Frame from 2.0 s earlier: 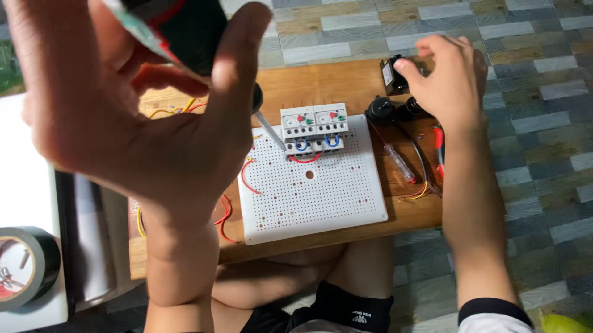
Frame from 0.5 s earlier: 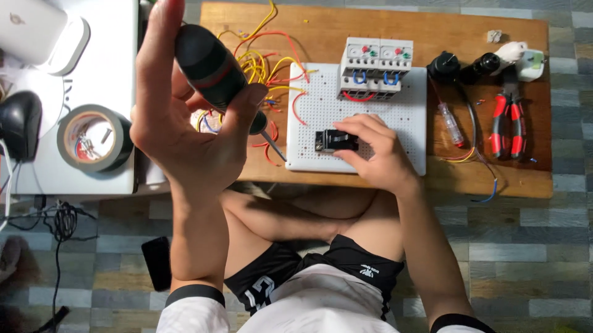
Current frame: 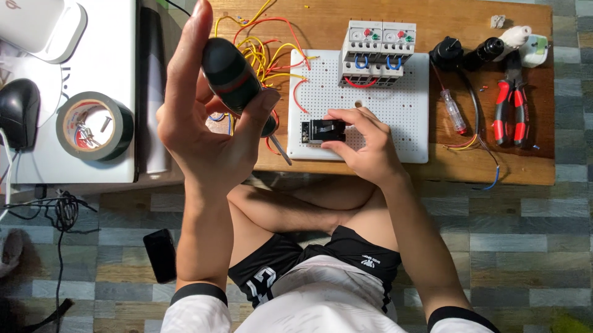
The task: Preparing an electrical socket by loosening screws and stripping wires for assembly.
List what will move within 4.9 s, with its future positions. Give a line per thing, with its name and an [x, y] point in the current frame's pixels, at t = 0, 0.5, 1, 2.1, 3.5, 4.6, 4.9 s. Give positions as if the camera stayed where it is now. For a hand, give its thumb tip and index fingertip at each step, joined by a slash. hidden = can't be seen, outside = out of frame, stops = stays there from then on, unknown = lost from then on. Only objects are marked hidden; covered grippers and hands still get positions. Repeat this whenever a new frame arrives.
green and red screwdriver: [246, 100] [342, 98] [391, 108] [387, 120] [413, 68] [402, 77] [402, 81]
left hand: [280, 94]/[199, 21] [370, 111]/[339, 21] [317, 144]/[334, 126] [309, 136]/[322, 125] [322, 148]/[326, 115] stops
right hand: [323, 145]/[331, 114] [335, 153]/[342, 117] [393, 119]/[385, 98] [389, 136]/[381, 108] [391, 91]/[422, 38] [372, 101]/[416, 46] [362, 92]/[500, 42]

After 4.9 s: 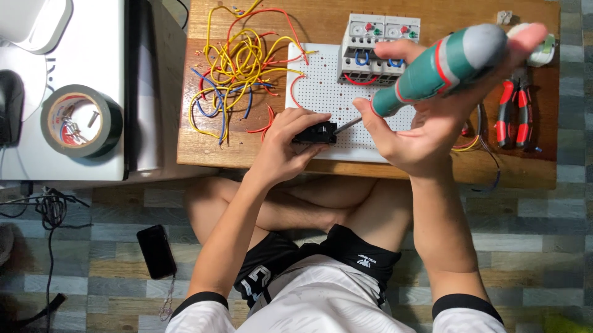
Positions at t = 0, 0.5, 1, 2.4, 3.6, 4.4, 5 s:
green and red screwdriver: [410, 88] [409, 84] [379, 88] [387, 90] [380, 95] [390, 86] [401, 81]
right hand: [366, 95]/[522, 56] [361, 100]/[505, 36] [392, 75]/[412, 36] [361, 94]/[422, 16] [405, 100]/[423, 47] [346, 78]/[423, 35] [448, 66]/[451, 7]

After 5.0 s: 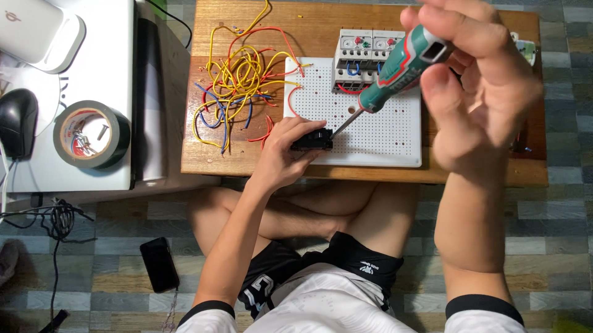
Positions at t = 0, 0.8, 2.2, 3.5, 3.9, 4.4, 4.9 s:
green and red screwdriver: [385, 85] [373, 91] [378, 91] [372, 107] [366, 101] [362, 97] [360, 97]
right hand: [423, 70]/[421, 21] [345, 86]/[392, 55] [362, 58]/[418, 26] [385, 128]/[409, 89] [387, 102]/[394, 52] [358, 87]/[377, 48] [347, 100]/[372, 55]

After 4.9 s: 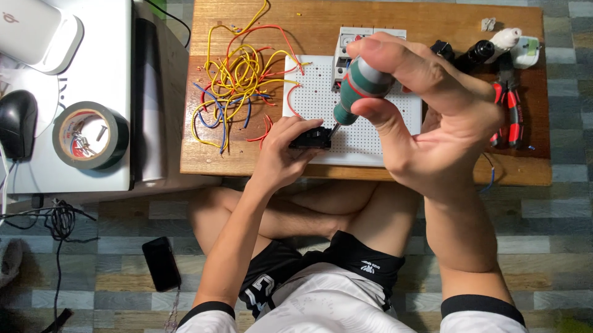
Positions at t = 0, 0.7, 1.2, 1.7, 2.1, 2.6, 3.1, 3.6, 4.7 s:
green and red screwdriver: [355, 95] [363, 84] [360, 64] [379, 82] [358, 85] [346, 72] [411, 86] [395, 91] [385, 99]
small black circuit breaker: [310, 138] [315, 137] [294, 150] [310, 144] [305, 144] [313, 136] [314, 143] [321, 143] [322, 143]
left hand: [319, 155]/[321, 123] [321, 153]/[318, 120] [300, 162]/[294, 148] [284, 174]/[286, 146] [308, 157]/[305, 132] [294, 155]/[299, 116] [323, 157]/[310, 118] [326, 159]/[321, 123] [325, 160]/[322, 123]
right hand: [342, 98]/[365, 53] [350, 103]/[351, 51] [350, 103]/[350, 46] [361, 100]/[365, 58] [344, 110]/[344, 53] [344, 92]/[358, 19] [429, 96]/[500, 23] [390, 110]/[463, 29] [388, 109]/[450, 55]

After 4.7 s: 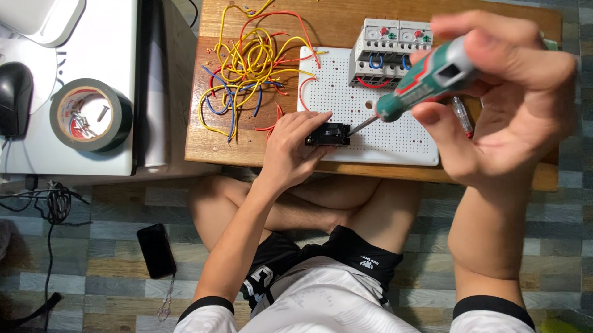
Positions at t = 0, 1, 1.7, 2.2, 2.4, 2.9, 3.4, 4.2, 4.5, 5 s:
green and red screwdriver: [408, 94] [416, 65] [416, 170] [398, 156] [399, 154] [394, 157] [389, 152] [424, 104] [431, 89] [430, 74]
white electrical socket: [558, 53] [558, 53] [558, 53] [558, 53] [558, 53] [558, 53] [558, 53] [561, 41] [552, 42] [588, 55]
left hand: [330, 151]/[329, 113] [305, 111]/[308, 89] [312, 153]/[312, 114] [306, 141]/[317, 114] [307, 140]/[318, 114] [304, 142]/[316, 116] [328, 145]/[331, 110] [420, 164]/[413, 174] [438, 146]/[424, 156] [433, 131]/[424, 87]
right hand: [409, 105]/[484, 52] [438, 63]/outside [457, 152]/[484, 105] [435, 116]/[428, 91] [435, 116]/[428, 91] [429, 118]/[420, 93] [421, 115]/[417, 90] [552, 52]/[585, 25] [535, 46]/[547, 29] outside

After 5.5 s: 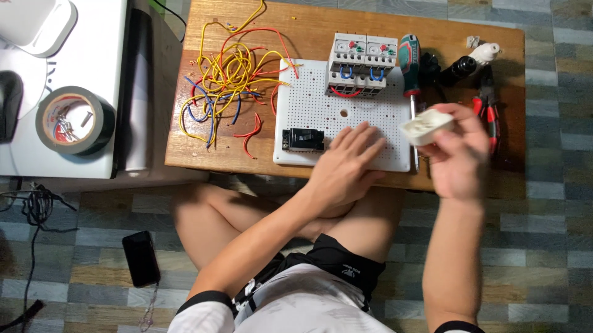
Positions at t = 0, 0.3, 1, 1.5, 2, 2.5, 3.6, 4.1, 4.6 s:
white electrical socket: [427, 126] [376, 126] [354, 131] [352, 132] stops
left hand: [378, 175]/[383, 139] [376, 170]/[373, 139] [332, 198]/[332, 189] [242, 134]/[247, 131] [233, 133]/[245, 123] [261, 112]/[262, 96] [244, 50]/[247, 46] [233, 52]/[234, 43] [238, 58]/[239, 48]
right hand: [441, 136]/[442, 107] [381, 137]/[393, 120] [353, 148]/[365, 136] [353, 146]/[362, 136] [351, 146]/[363, 128] [349, 152]/[366, 123] stops

